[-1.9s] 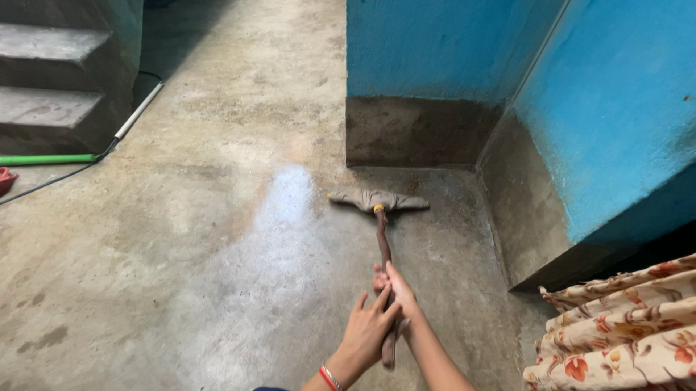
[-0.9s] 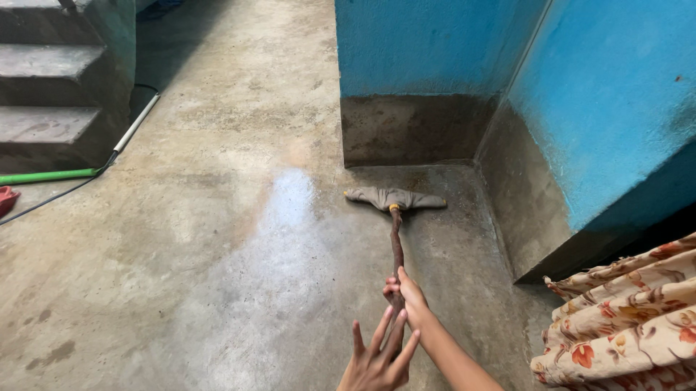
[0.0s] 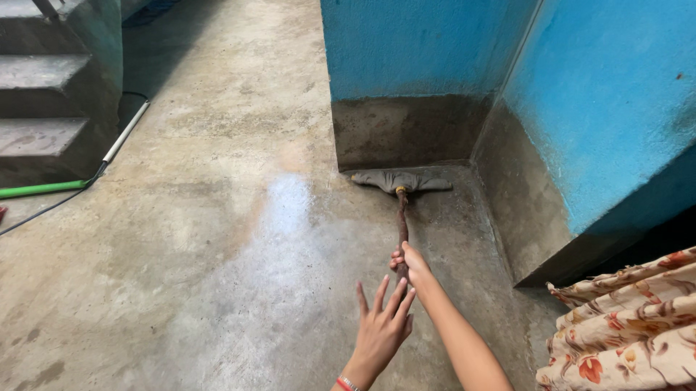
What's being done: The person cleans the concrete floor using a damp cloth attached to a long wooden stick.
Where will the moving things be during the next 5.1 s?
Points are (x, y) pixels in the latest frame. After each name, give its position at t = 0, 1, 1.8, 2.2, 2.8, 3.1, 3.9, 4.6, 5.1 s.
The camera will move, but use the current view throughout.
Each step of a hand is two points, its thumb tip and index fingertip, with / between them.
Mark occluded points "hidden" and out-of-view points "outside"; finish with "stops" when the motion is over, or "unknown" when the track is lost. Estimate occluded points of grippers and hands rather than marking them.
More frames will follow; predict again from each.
wooden stick mop with grey cloth head: (401, 214) (433, 253) (448, 203) (448, 210) (441, 256) (441, 229) (440, 224) (436, 262) (431, 219)
left hand: (405, 317)/(409, 290) (469, 379)/(489, 365) (488, 292)/(492, 273) (472, 316)/(478, 300) (465, 383)/(465, 364) (465, 361)/(470, 344) (459, 338)/(459, 333) (447, 379)/(452, 370) (451, 329)/(436, 311)
right hand: (404, 240)/(398, 246) (447, 287)/(444, 301) (462, 225)/(458, 233) (452, 235)/(447, 247) (457, 294)/(452, 308) (452, 263)/(445, 275) (447, 256)/(438, 265) (447, 299)/(433, 302) (435, 247)/(428, 250)

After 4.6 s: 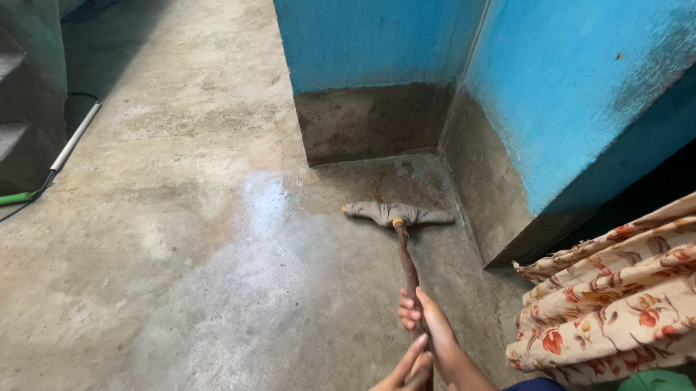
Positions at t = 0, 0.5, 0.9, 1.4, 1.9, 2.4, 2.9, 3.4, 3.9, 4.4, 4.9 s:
wooden stick mop with grey cloth head: (403, 253) (397, 211) (379, 265) (366, 231) (360, 194) (347, 231) (326, 263) (309, 210) (297, 193) (310, 228) (306, 230)
left hand: (418, 367)/(422, 358) (418, 318)/(403, 303) (407, 383)/(410, 368) (412, 351)/(393, 341) (387, 276)/(371, 269) (388, 344)/(366, 338) outside/(368, 388) (350, 305)/(330, 301) (321, 256)/(308, 248) (391, 328)/(365, 317) (404, 304)/(377, 307)
right hand: (416, 288)/(403, 293) (404, 238)/(398, 241) (394, 293)/(382, 298) (382, 258)/(373, 265) (369, 210)/(365, 209) (363, 249)/(361, 263) (348, 289)/(341, 296) (328, 229)/(325, 238) (314, 206)/(318, 198) (336, 246)/(336, 233) (329, 242)/(330, 231)

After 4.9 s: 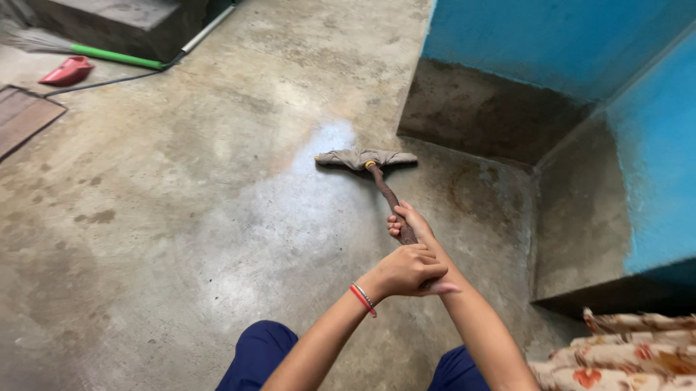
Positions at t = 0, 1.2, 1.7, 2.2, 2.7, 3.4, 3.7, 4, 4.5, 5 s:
wooden stick mop with grey cloth head: (383, 187) (329, 162) (322, 184) (308, 229) (260, 278) (281, 201) (280, 194) (257, 222) (188, 287) (205, 236)
left hand: (452, 289)/(425, 280) (317, 269)/(305, 264) (323, 310)/(307, 307) (302, 374)/(285, 371) outside (266, 318)/(252, 322) (260, 295)/(252, 300) (241, 337)/(228, 346) outside (197, 354)/(188, 359)
right hand: (396, 208)/(400, 199) (339, 202)/(347, 198) (337, 227)/(337, 217) (325, 261)/(321, 248) (262, 327)/(266, 309) (300, 238)/(303, 225) (302, 226)/(305, 214) (280, 253)/(275, 243) (188, 360)/(197, 327) (209, 285)/(212, 287)

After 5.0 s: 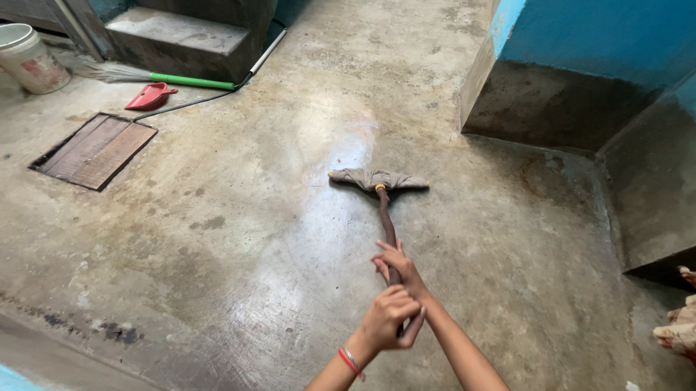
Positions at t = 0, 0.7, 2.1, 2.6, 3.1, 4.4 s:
wooden stick mop with grey cloth head: (384, 215) (385, 187) (349, 183) (364, 210) (398, 271) (421, 194)
left hand: (420, 313)/(412, 318) (433, 260)/(421, 268) (362, 233)/(363, 231) (377, 270)/(378, 261) (416, 372)/(411, 344) (431, 265)/(422, 242)
right hand: (375, 264)/(375, 266) (382, 224)/(391, 230) (339, 219)/(348, 223) (352, 247)/(363, 253) (377, 322)/(384, 332) (408, 236)/(407, 241)

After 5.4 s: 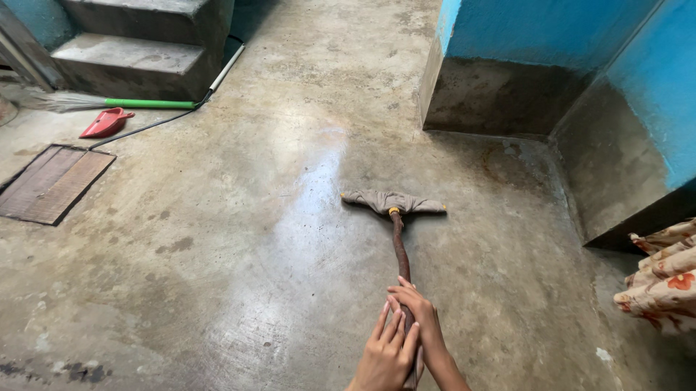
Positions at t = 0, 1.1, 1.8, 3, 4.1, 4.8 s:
wooden stick mop with grey cloth head: (398, 242) (414, 230) (430, 223) (454, 237) (460, 186) (490, 261)
left hand: (417, 351)/(413, 323) (413, 325)/(414, 304) (434, 333)/(435, 317) (453, 362)/(453, 342) (455, 251)/(455, 240) (492, 386)/(477, 357)
right hand: (391, 299)/(391, 292) (404, 278)/(394, 277) (419, 270)/(428, 284) (436, 292)/(445, 302) (437, 218)/(442, 223) (458, 307)/(468, 319)

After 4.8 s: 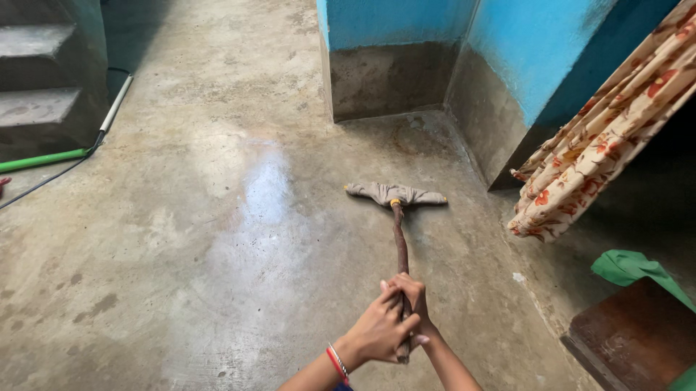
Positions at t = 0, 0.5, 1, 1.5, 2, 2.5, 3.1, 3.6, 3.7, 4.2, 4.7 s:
wooden stick mop with grey cloth head: (398, 231) (410, 217) (416, 164) (422, 192) (440, 222) (452, 186) (444, 171) (444, 225) (445, 239) (431, 260) (424, 252)
left hand: (423, 344)/(407, 323) (426, 335)/(423, 315) (420, 236)/(423, 221) (434, 284)/(439, 261) (454, 324)/(451, 308) (480, 293)/(471, 276) (460, 258)/(456, 243) (449, 318)/(454, 297) (456, 337)/(459, 312) (449, 374)/(451, 348) (441, 338)/(442, 320)
right hand: (383, 283)/(394, 290) (403, 275)/(414, 284) (403, 198)/(407, 199) (415, 232)/(420, 236) (434, 273)/(445, 286) (456, 231)/(462, 239) (443, 209)/(448, 212) (429, 266)/(434, 271) (434, 280)/(438, 285) (423, 317)/(428, 316) (416, 293)/(419, 294)

